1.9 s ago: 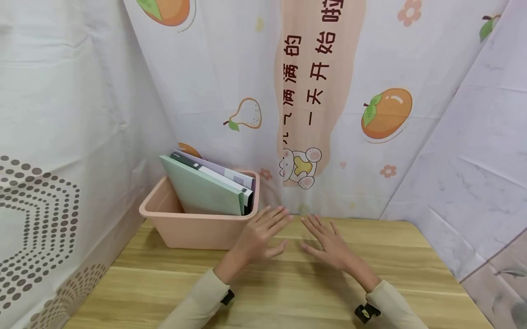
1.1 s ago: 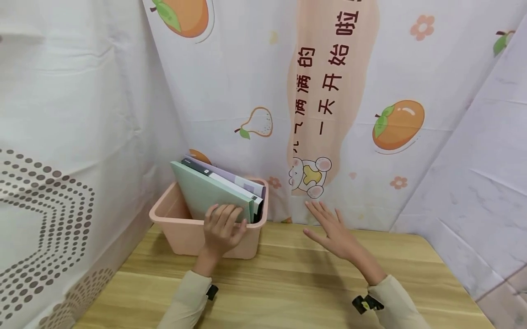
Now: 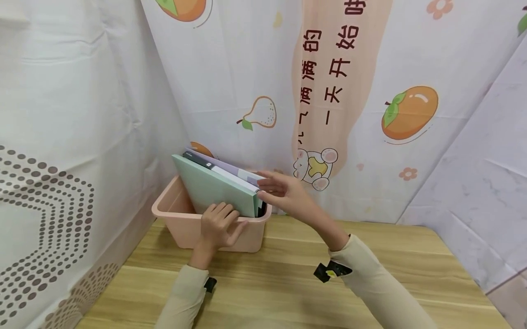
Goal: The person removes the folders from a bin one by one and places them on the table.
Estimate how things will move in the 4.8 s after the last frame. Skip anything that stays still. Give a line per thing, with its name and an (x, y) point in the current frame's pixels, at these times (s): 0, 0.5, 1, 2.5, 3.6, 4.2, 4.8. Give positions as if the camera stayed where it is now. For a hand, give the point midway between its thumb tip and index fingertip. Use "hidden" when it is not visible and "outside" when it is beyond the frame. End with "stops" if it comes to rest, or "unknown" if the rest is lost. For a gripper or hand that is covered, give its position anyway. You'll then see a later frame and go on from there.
right hand: (255, 185) (251, 192) (249, 196) (258, 189) (266, 177) (269, 173) (270, 173)

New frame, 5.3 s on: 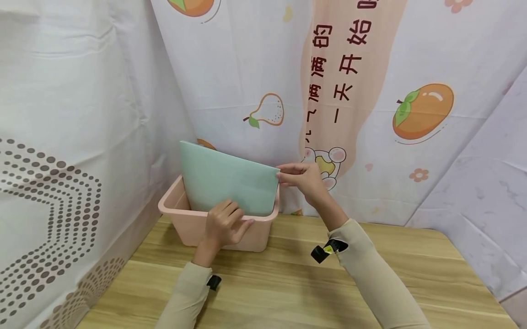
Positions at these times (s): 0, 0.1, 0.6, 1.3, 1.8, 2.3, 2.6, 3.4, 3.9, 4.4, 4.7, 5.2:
mint green folder: (227, 185) (228, 184) (226, 185) (226, 185) (226, 185) (227, 184) (226, 185) (231, 181) (235, 168) (229, 163) (233, 164) (236, 164)
right hand: (275, 173) (275, 173) (272, 171) (267, 172) (267, 171) (267, 171) (263, 172) (272, 175) (287, 174) (293, 188) (292, 192) (289, 194)

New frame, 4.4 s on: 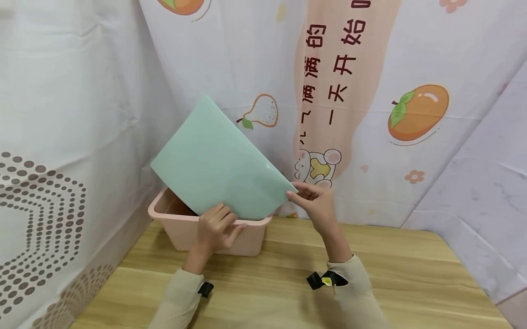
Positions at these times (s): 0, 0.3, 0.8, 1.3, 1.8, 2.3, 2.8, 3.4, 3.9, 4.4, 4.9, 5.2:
mint green folder: (221, 165) (225, 166) (228, 167) (223, 166) (226, 162) (235, 158) (236, 156) (235, 156) (234, 158) (250, 151) (272, 136) (283, 147)
right hand: (287, 191) (286, 195) (283, 197) (282, 196) (287, 196) (296, 192) (298, 192) (300, 191) (300, 185) (314, 175) (340, 168) (357, 170)

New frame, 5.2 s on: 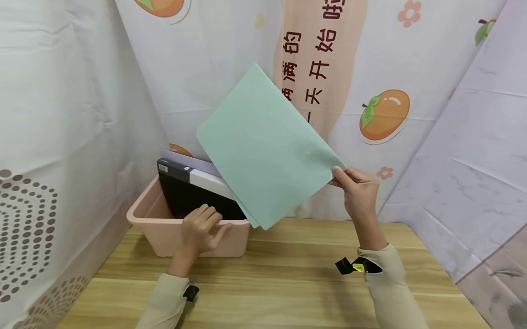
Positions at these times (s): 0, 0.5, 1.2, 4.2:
mint green folder: (265, 146) (286, 157) (332, 170) (321, 234)
right hand: (334, 167) (362, 174) (410, 182) (378, 206)

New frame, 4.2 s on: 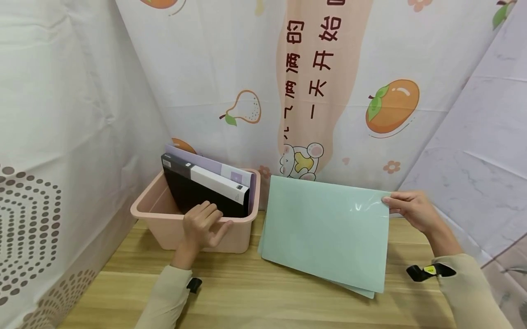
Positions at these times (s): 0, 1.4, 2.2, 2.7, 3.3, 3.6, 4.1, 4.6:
mint green folder: (325, 231) (312, 237) (312, 239) (311, 239) stops
right hand: (385, 202) (365, 208) stops

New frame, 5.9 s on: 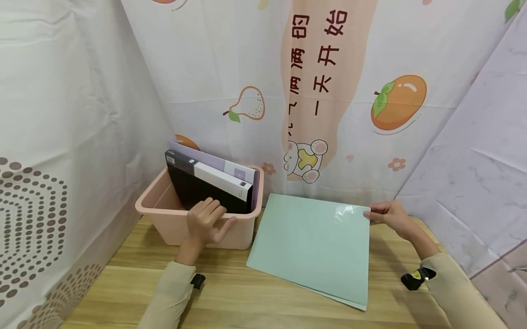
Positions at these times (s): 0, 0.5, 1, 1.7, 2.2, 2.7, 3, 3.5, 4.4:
mint green folder: (313, 247) (313, 249) (311, 250) (310, 251) (310, 251) (309, 250) (311, 248) (312, 240) (309, 236)
right hand: (366, 215) (364, 217) (363, 217) (361, 219) (360, 219) (358, 219) (358, 214) (360, 203) (355, 198)

